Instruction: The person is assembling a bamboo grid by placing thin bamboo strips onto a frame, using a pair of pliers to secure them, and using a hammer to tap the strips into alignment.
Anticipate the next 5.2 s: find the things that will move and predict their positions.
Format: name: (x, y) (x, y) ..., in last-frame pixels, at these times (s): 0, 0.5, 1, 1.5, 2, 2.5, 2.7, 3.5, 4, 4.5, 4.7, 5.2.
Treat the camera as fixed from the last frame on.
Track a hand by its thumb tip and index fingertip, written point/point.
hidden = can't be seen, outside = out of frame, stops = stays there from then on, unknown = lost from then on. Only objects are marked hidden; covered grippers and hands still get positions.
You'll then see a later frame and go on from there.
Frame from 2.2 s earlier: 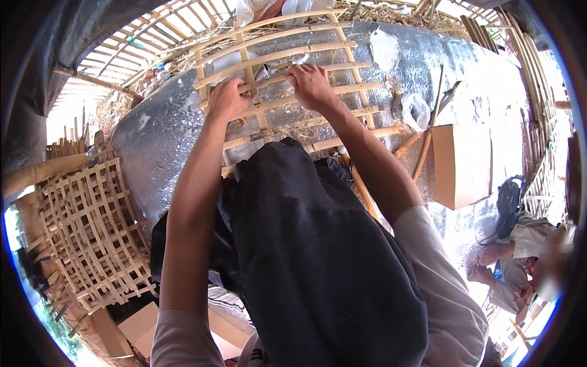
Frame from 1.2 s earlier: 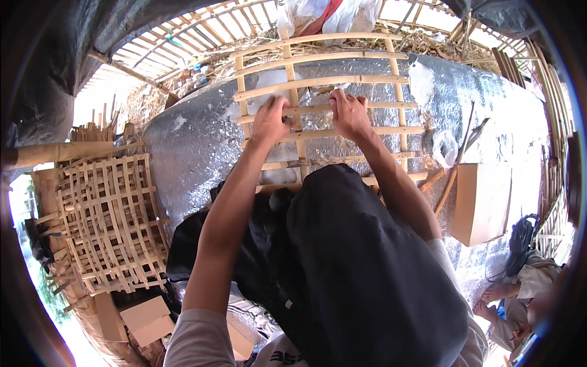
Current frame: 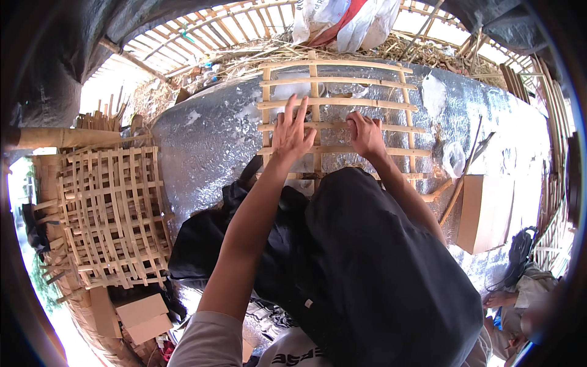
black claw hammer: hidden hidden hidden hidden hidden hidden hidden (395, 219) (411, 239) (420, 214) (405, 194) (339, 102)
left hand: (311, 129)/(304, 102) (303, 105)/(304, 103) (307, 104)/(314, 98) (306, 102)/(314, 99) (309, 101)/(314, 96) (315, 101)/(313, 99) (315, 102)/(311, 102) (309, 101)/(305, 100) (311, 101)/(307, 100) (317, 101)/(312, 100) (316, 102)/(313, 102) (318, 102)/(317, 101)
right hand: (350, 123)/(349, 121) (344, 107)/(344, 102) (323, 96)/(321, 92) (320, 96)/(318, 94) (320, 97)/(316, 95) (334, 88)/(338, 71) (411, 131)/(416, 127) (395, 233)/(404, 223) (416, 251)/(417, 248) (420, 228)/(428, 210) (409, 214)/(412, 200) (337, 112)/(347, 117)

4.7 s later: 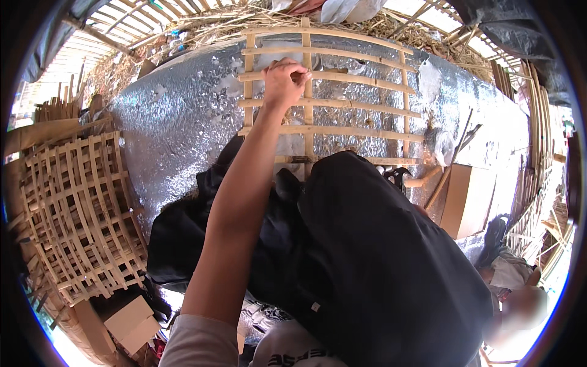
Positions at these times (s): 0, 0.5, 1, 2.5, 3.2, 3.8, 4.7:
black claw hammer: (399, 180) (342, 78) (359, 51) (342, 86) (385, 49) (354, 60) (375, 76)
left hand: (310, 74)/(306, 74) (312, 74)/(311, 73) (310, 74)/(308, 74) (303, 68)/(305, 68) (302, 66)/(306, 67) (299, 68)/(303, 67) (306, 67)/(307, 68)
right hand: (404, 201)/(405, 186) (340, 89)/(349, 95) (345, 70)/(355, 75) (332, 93)/(346, 90) (343, 73)/(350, 79) (341, 76)/(353, 83) (345, 87)/(353, 87)

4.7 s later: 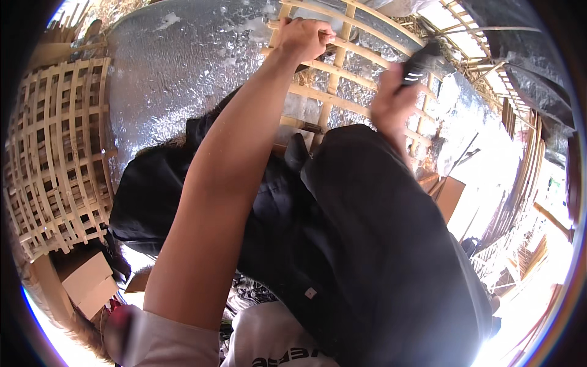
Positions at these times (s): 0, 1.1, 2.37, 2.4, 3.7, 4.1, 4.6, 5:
bamboo strip grid frame: (353, 77) (358, 75) (353, 75) (353, 74) (352, 75) (351, 76) (364, 79) (365, 72)
black claw hammer: (417, 68) (404, 69) (421, 49) (412, 57) (397, 55) (430, 154) (447, 164) (447, 164)
left hand: (341, 35)/(340, 36) (332, 40)/(336, 35) (333, 34)/(333, 31) (333, 35)/(334, 32) (325, 34)/(326, 32) (319, 56)/(324, 31) (331, 63)/(326, 46) (317, 174)/(318, 157)
right hand: (385, 67)/(390, 70) (383, 78)/(388, 88) (383, 65)/(386, 70) (375, 67)/(380, 70) (382, 68)/(381, 83) (418, 155)/(420, 162) (368, 107)/(389, 91) (346, 69)/(362, 71)

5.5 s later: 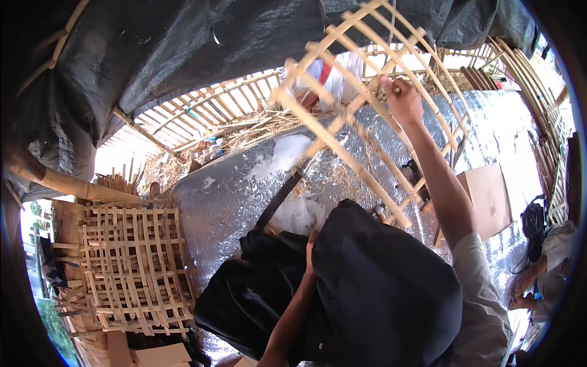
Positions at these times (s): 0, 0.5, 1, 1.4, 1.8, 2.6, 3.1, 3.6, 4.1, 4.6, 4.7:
bamboo strip grid frame: (378, 106) (331, 83) (318, 112) (294, 130) (258, 123) (305, 159) stops
left hand: (329, 243)/(329, 239) (299, 226)/(307, 224) (274, 181)/(264, 182) (310, 185)/(302, 156) (261, 176)/(256, 144) (308, 216)/(307, 191) (310, 212)/(307, 186) (316, 205)/(306, 188) (310, 193)/(307, 187) stops
right hand: (381, 80)/(387, 95) (365, 61)/(361, 58) (320, 86)/(312, 83) (291, 102)/(287, 100) (311, 188)/(308, 178) (351, 236)/(352, 230) (435, 194)/(439, 188) (435, 172)/(436, 171) (441, 168)/(441, 168) (436, 177)/(437, 174) (435, 177)/(437, 174)

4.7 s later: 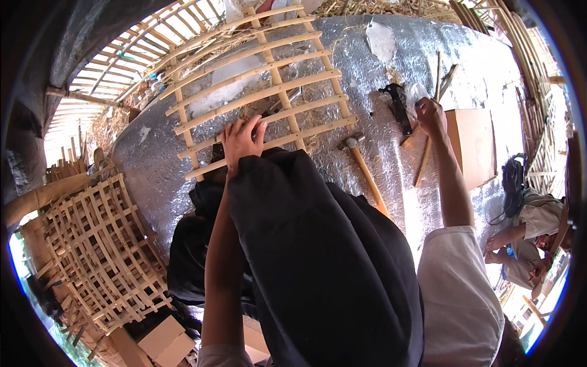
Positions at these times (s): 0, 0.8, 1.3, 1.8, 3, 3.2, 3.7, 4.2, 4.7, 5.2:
bamboo strip grid frame: (258, 83) (256, 80) (257, 84) (252, 84) (238, 87) (237, 88) (237, 88) (238, 86) (238, 87) (243, 84)
left hand: (264, 124)/(259, 117) (269, 124)/(269, 113) (281, 119)/(274, 107) (276, 116)/(270, 114) (272, 117)/(275, 110) (272, 118)/(274, 110) (271, 117)/(274, 111) (272, 117)/(274, 109) (280, 114)/(279, 110) (282, 112)/(278, 112)
right hand: (417, 106)/(419, 103) (422, 101)/(421, 95) (320, 133)/(316, 123) (316, 132)/(312, 128) (287, 106)/(285, 96) (286, 105)/(286, 99) (286, 108)/(286, 104) (287, 107)/(286, 104) (285, 109)/(283, 106) (364, 142)/(372, 130)

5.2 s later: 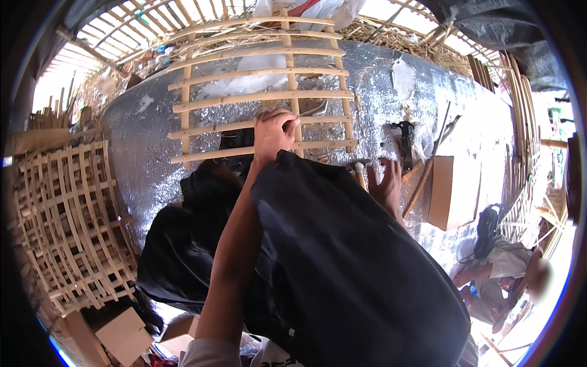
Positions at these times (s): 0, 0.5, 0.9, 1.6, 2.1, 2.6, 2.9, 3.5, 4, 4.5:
bamboo strip grid frame: (264, 83) (267, 82) (260, 84) (258, 86) (260, 83) (260, 81) (253, 86) (252, 84) (253, 80) (258, 80)
black claw hammer: (406, 145) (406, 145) (399, 139) (328, 124) (316, 128) (314, 126) (322, 115) (309, 130) (317, 130) (328, 120)
right hand: (366, 168)/(375, 158) (396, 155)/(412, 150) (395, 150)/(405, 146) (325, 143)/(336, 137) (313, 144)/(327, 141) (320, 137)/(331, 140) (328, 130)/(339, 131) (329, 133)/(337, 134) (326, 138)/(336, 134) (325, 131)/(332, 130)

